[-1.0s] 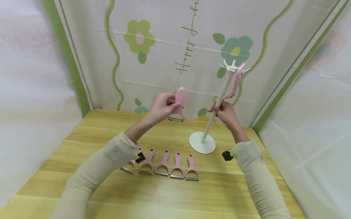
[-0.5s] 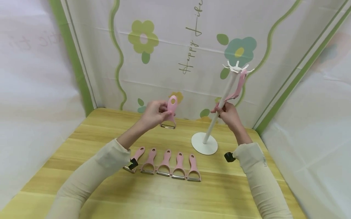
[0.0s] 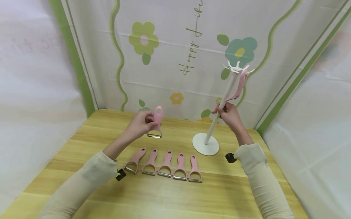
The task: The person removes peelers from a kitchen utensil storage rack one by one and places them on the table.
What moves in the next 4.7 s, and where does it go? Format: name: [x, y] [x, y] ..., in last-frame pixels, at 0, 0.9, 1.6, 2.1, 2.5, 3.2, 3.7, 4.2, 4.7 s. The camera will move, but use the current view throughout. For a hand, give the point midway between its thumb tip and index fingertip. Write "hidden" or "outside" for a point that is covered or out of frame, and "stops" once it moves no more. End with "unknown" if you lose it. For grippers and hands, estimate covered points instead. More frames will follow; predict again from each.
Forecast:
pink Y-shaped peeler: [157, 122] [129, 143] [119, 154] [119, 157] stops
left hand: [158, 122] [128, 143] [118, 154] [117, 153] [128, 137] [179, 117] [217, 104] [240, 90] [248, 86]

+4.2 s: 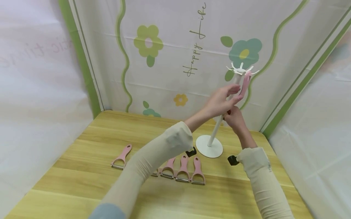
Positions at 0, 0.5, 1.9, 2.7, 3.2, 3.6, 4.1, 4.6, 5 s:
pink Y-shaped peeler: [245, 87] [246, 86] [239, 99] [186, 121] [168, 127] [155, 132] [140, 138] [128, 141] [119, 143]
left hand: [243, 91] [252, 88] [243, 96] [190, 119] [170, 126] [156, 130] [140, 135] [128, 138] [119, 140]

